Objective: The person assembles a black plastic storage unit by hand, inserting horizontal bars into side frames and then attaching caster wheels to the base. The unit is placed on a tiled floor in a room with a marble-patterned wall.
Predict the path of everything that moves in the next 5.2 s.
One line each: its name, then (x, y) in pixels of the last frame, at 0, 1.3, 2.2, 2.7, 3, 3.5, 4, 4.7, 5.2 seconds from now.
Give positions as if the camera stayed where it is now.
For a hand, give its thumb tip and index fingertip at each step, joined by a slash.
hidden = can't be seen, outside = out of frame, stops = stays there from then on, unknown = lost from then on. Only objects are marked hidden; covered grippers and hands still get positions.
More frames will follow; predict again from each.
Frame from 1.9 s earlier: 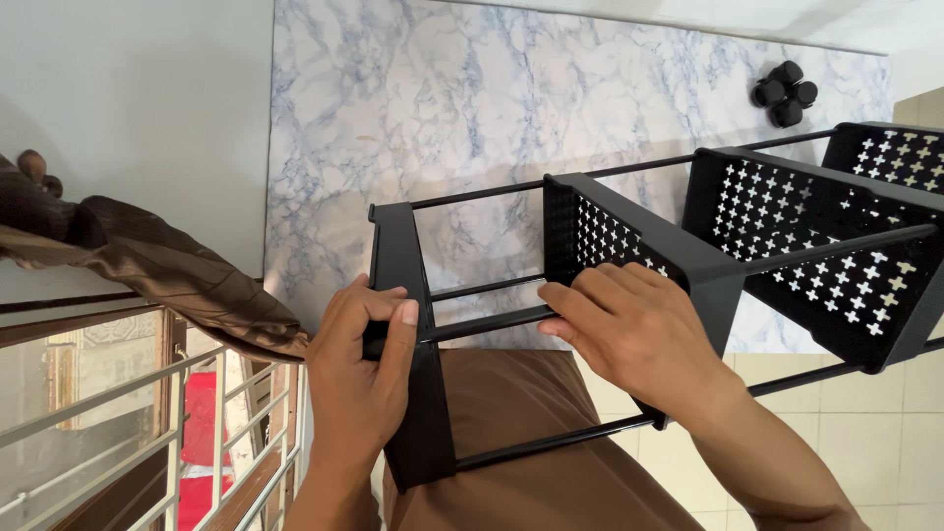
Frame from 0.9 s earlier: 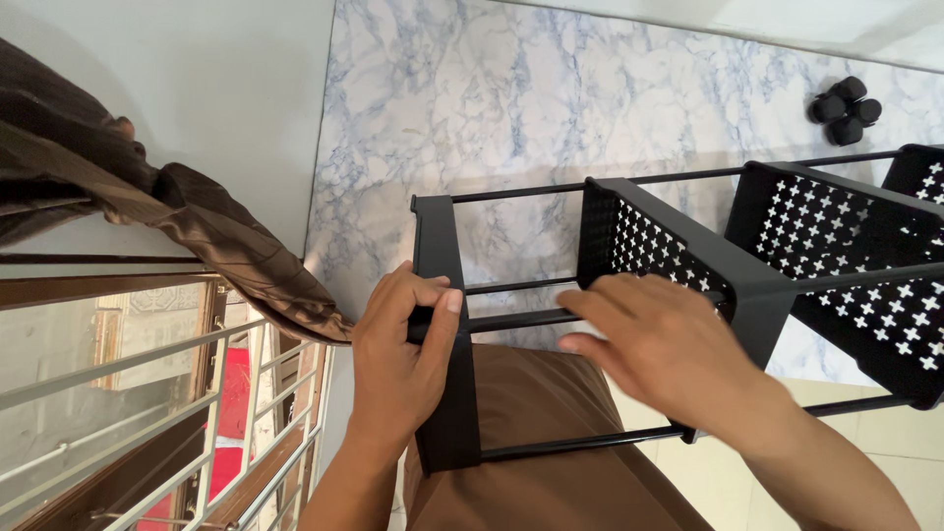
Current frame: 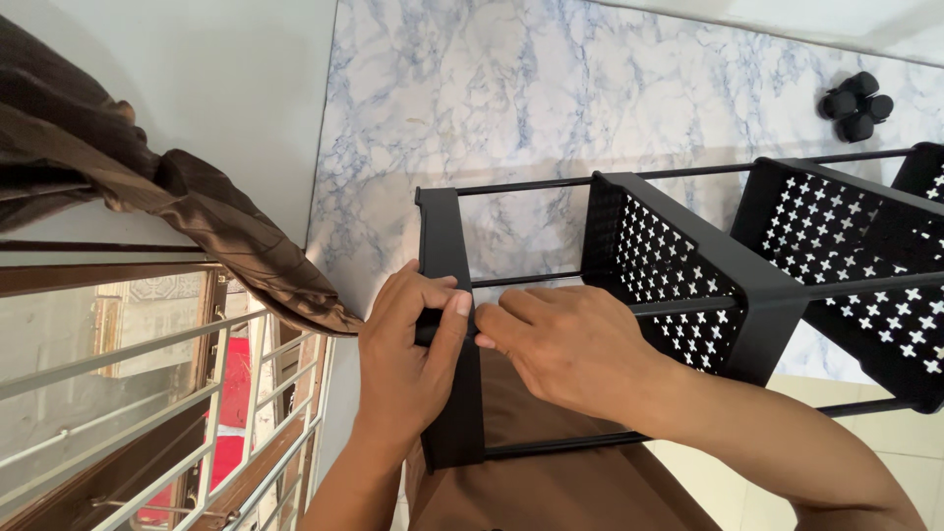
right hand: (487, 335)/(499, 325) (578, 327)/(584, 294) (620, 320)/(629, 293) (606, 334)/(605, 296) (514, 356)/(517, 309) (485, 340)/(499, 326) (520, 345)/(526, 312) (544, 337)/(545, 296) (619, 316)/(643, 296)

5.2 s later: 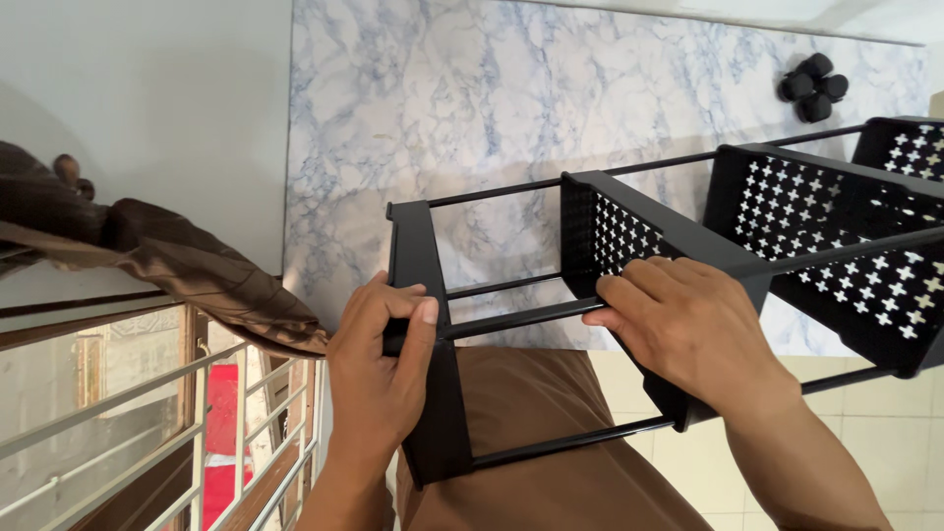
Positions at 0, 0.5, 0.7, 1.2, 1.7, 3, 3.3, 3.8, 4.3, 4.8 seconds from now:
black plastic tiered storage rack: (714, 271) (706, 275) (705, 279) (693, 278) (696, 276) (705, 271) (707, 271) (718, 269) (702, 248) (701, 218)
left hand: (429, 300)/(420, 314) (427, 303)/(416, 314) (428, 305)/(417, 316) (427, 309)/(413, 320) (427, 310)/(419, 321) (422, 301)/(411, 314) (421, 300)/(410, 313) (411, 293)/(385, 260) (415, 306)/(347, 253) (411, 272)/(349, 219)
right hand: (588, 316)/(610, 295) (566, 332)/(586, 302) (518, 352)/(530, 312) (453, 350)/(465, 333) (469, 356)/(469, 318) (546, 317)/(539, 288) (566, 320)/(571, 272) (586, 285)/(597, 263) (562, 158)/(576, 150) (538, 293)/(535, 248)

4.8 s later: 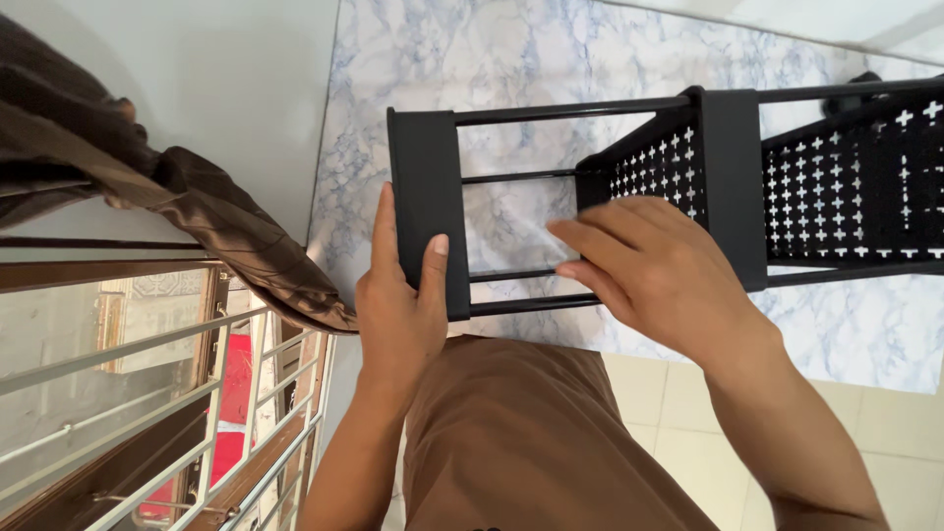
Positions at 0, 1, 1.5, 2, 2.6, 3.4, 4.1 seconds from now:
right hand: (563, 266)/(564, 220) (593, 309)/(604, 291) (592, 307)/(603, 289) (586, 315)/(596, 290) (481, 331)/(490, 309) (516, 321)/(528, 300) (586, 314)/(608, 291)

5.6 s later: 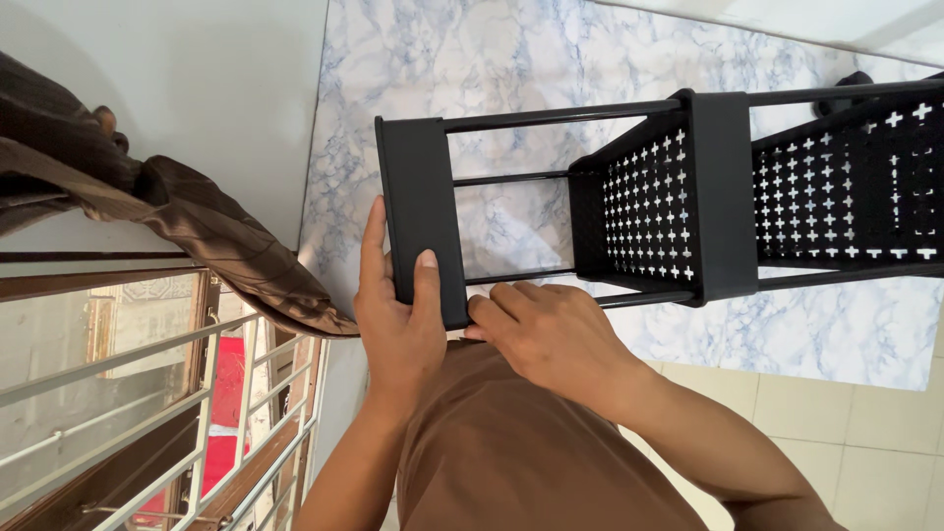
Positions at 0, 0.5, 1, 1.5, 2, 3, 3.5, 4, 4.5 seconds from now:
right hand: (472, 331)/(486, 312) (528, 319)/(523, 296) (552, 319)/(543, 282) (590, 310)/(600, 294) (546, 326)/(555, 295) (480, 334)/(484, 304) (514, 322)/(520, 302) (557, 319)/(559, 288) (577, 313)/(581, 290)

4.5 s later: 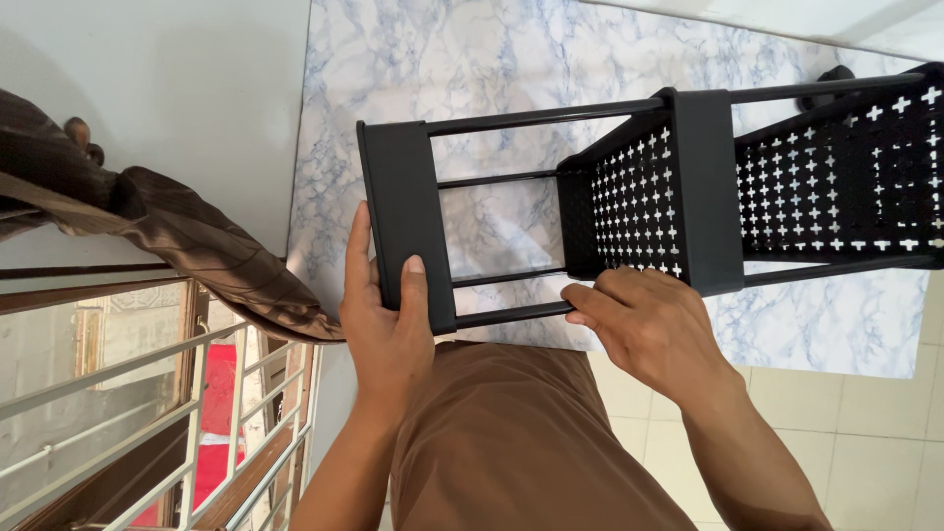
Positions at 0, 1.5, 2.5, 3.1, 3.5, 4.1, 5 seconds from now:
black plastic tiered storage rack: (704, 199) (704, 203) (701, 196) (688, 192) (649, 187) (594, 211) (658, 192)
left hand: (414, 262)/(364, 203) (412, 260)/(362, 201) (410, 287)/(366, 230) (384, 298)/(358, 276) (312, 285)/(297, 269) (527, 351)/(501, 313) (593, 297)/(582, 229)
right hand: (568, 315)/(573, 292) (463, 340)/(468, 311) (580, 305)/(581, 280) (652, 262)/(709, 215) (595, 271)/(651, 217) (546, 326)/(595, 252) (748, 325)/(820, 266)

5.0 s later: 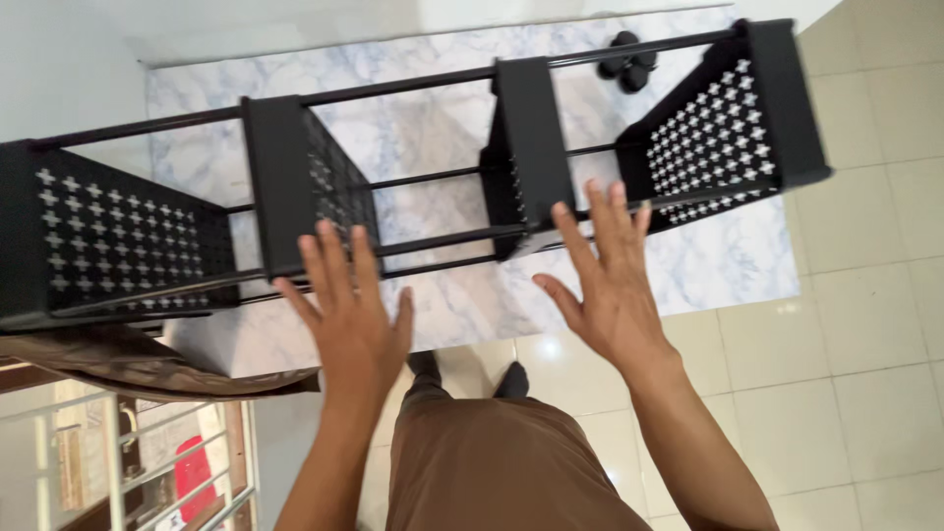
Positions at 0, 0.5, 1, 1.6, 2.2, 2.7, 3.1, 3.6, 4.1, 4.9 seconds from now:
black plastic tiered storage rack: (406, 180) (433, 183) (482, 167) (490, 187) (550, 150) (668, 111) (593, 158) (611, 128) (597, 143) (604, 138)
black caster wheel: (631, 78) (631, 78) (631, 78) (631, 78) (631, 78) (631, 78) (631, 78) (631, 78) (665, 110) (783, 179)
left hand: (406, 288)/(356, 230) (567, 252)/(558, 187) (592, 256)/(556, 201) (727, 265)/(721, 199) (933, 246)/(915, 193) (846, 170)/(835, 128) (736, 184)/(719, 128) (719, 151)/(696, 99) (721, 166)/(689, 113) (715, 155)/(659, 97)
right hand: (537, 277)/(560, 206) (610, 269)/(636, 197) (694, 233)/(718, 178) (755, 234)/(761, 203) (744, 213)/(753, 187) (732, 208)/(732, 176) (670, 165)/(658, 148) (605, 146)/(604, 104) (610, 156)/(614, 139) (710, 236)/(699, 221)

